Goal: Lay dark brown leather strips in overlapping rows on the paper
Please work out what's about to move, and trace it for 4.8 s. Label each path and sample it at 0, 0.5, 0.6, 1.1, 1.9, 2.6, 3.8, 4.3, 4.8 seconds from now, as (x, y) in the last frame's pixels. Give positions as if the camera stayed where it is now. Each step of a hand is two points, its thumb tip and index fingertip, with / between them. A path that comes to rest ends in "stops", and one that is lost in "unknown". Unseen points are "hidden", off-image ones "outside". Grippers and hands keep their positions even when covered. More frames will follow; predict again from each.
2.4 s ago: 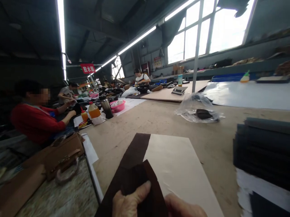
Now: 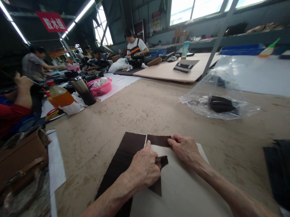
stack of dark brown leather strips: (159, 172) (157, 171) (157, 171) (154, 170) (146, 184) (152, 176) (154, 175) (158, 172) (159, 166)
left hand: (157, 163)/(158, 167) (156, 164)/(155, 164) (157, 163)/(156, 160) (157, 160)/(153, 156) (155, 183)/(156, 190) (160, 161)/(158, 160) (152, 175)/(153, 180) (154, 173)/(155, 174) (156, 164)/(155, 162)
right hand: (169, 138)/(172, 144) (170, 138)/(173, 142) (170, 138)/(173, 142) (172, 135)/(175, 136) (150, 156)/(153, 139) (162, 182)/(172, 198) (165, 140)/(168, 145) (163, 138)/(167, 144) (162, 137)/(167, 143)

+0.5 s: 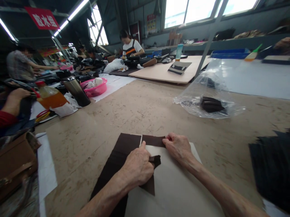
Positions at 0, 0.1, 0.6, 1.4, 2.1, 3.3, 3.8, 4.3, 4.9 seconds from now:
stack of dark brown leather strips: (152, 171) (152, 171) (148, 170) (140, 185) (146, 176) (148, 175) (152, 172) (154, 166) (152, 171)
left hand: (151, 163)/(150, 164) (152, 162)/(151, 160) (151, 159)/(148, 156) (148, 183)/(150, 189) (154, 161)/(152, 160) (146, 175)/(148, 180) (148, 173)/(150, 174) (151, 164)/(150, 162) (150, 163)/(149, 159)
right hand: (164, 137)/(167, 141) (164, 138)/(167, 141) (167, 135)/(170, 136) (145, 157)/(148, 139) (156, 181)/(166, 196) (159, 140)/(162, 145) (158, 138)/(162, 144) (157, 137)/(161, 143) (166, 141)/(165, 140)

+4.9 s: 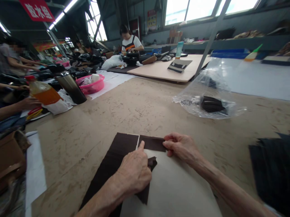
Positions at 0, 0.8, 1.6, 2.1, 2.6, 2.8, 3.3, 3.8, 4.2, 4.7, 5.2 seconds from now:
stack of dark brown leather strips: (149, 174) (145, 177) (134, 172) (137, 176) (138, 177) (138, 178) (138, 179) (138, 179) (132, 170) (135, 172) (144, 182)
left hand: (148, 165)/(147, 161) (142, 167)/(144, 161) (145, 162)/(142, 156) (146, 164)/(143, 155) (145, 164)/(144, 154) (146, 164)/(144, 155) (144, 166)/(144, 150) (144, 164)/(145, 149) (141, 164)/(143, 158) (144, 164)/(144, 166) (151, 162)/(149, 165)
right hand: (165, 142)/(164, 141) (169, 144)/(167, 138) (174, 152)/(169, 140) (163, 140)/(166, 141) (160, 139)/(163, 141) (159, 138)/(162, 140) (161, 138)/(165, 138) (162, 138)/(166, 138) (168, 137)/(174, 139) (171, 145)/(171, 151) (150, 175)/(161, 187)

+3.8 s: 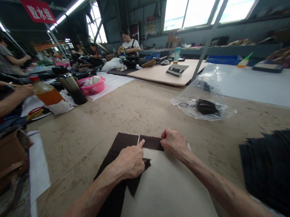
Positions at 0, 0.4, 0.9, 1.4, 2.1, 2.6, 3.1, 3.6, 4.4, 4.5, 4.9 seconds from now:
stack of dark brown leather strips: (138, 175) (134, 166) (137, 167) (145, 176) (141, 172) (138, 175) (135, 183) (143, 178) (147, 171) stops
dark brown leather strip: hidden hidden hidden hidden (149, 166) (148, 159) (151, 154) (150, 147) stops
left hand: (144, 161)/(145, 148) (142, 161)/(143, 156) (145, 160)/(145, 162) (151, 158)/(150, 161) (147, 156)/(147, 156) (145, 159)/(147, 158) (138, 177)/(136, 173) (140, 174)/(144, 161) (145, 168)/(143, 146) stops
right hand: (161, 137)/(164, 137) (166, 137)/(171, 138) (169, 143)/(169, 149) (150, 169)/(160, 180) (155, 179)/(159, 189) (157, 165)/(159, 178) (163, 155)/(167, 163) (161, 148)/(163, 153) (162, 148)/(164, 152) (161, 148)/(164, 152) (162, 145)/(164, 151)

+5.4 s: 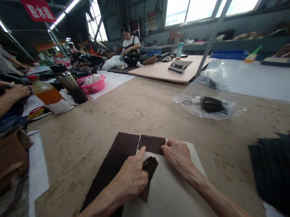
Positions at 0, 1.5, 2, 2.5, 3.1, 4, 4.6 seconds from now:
stack of dark brown leather strips: (149, 173) (142, 171) (134, 175) (126, 180) (135, 169) (148, 163) (148, 162)
dark brown leather strip: hidden hidden hidden (156, 177) (152, 152) (152, 150) (152, 150)
left hand: (146, 171)/(145, 146) (152, 163)/(150, 168) unknown

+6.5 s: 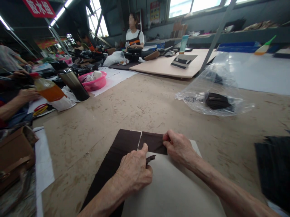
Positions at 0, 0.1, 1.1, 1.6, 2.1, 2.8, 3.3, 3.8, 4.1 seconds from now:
stack of dark brown leather strips: (150, 159) (150, 159) (151, 158) (152, 158) (152, 158) (152, 159) (150, 157) (145, 156) (125, 170)
left hand: (146, 165)/(147, 145) (146, 165)/(146, 145) (145, 163)/(148, 148) (147, 163)/(148, 146) (146, 163)/(148, 146) (146, 165)/(147, 147) (143, 162)/(148, 149) (141, 161)/(148, 149) (128, 174)/(133, 160)
right hand: (166, 141)/(165, 140) (166, 141)/(165, 139) (174, 141)/(172, 140) (165, 139)/(169, 143) (169, 141)/(167, 140) (168, 140)/(165, 135) (173, 139)/(172, 139) (146, 164)/(146, 141) (147, 156)/(145, 140)

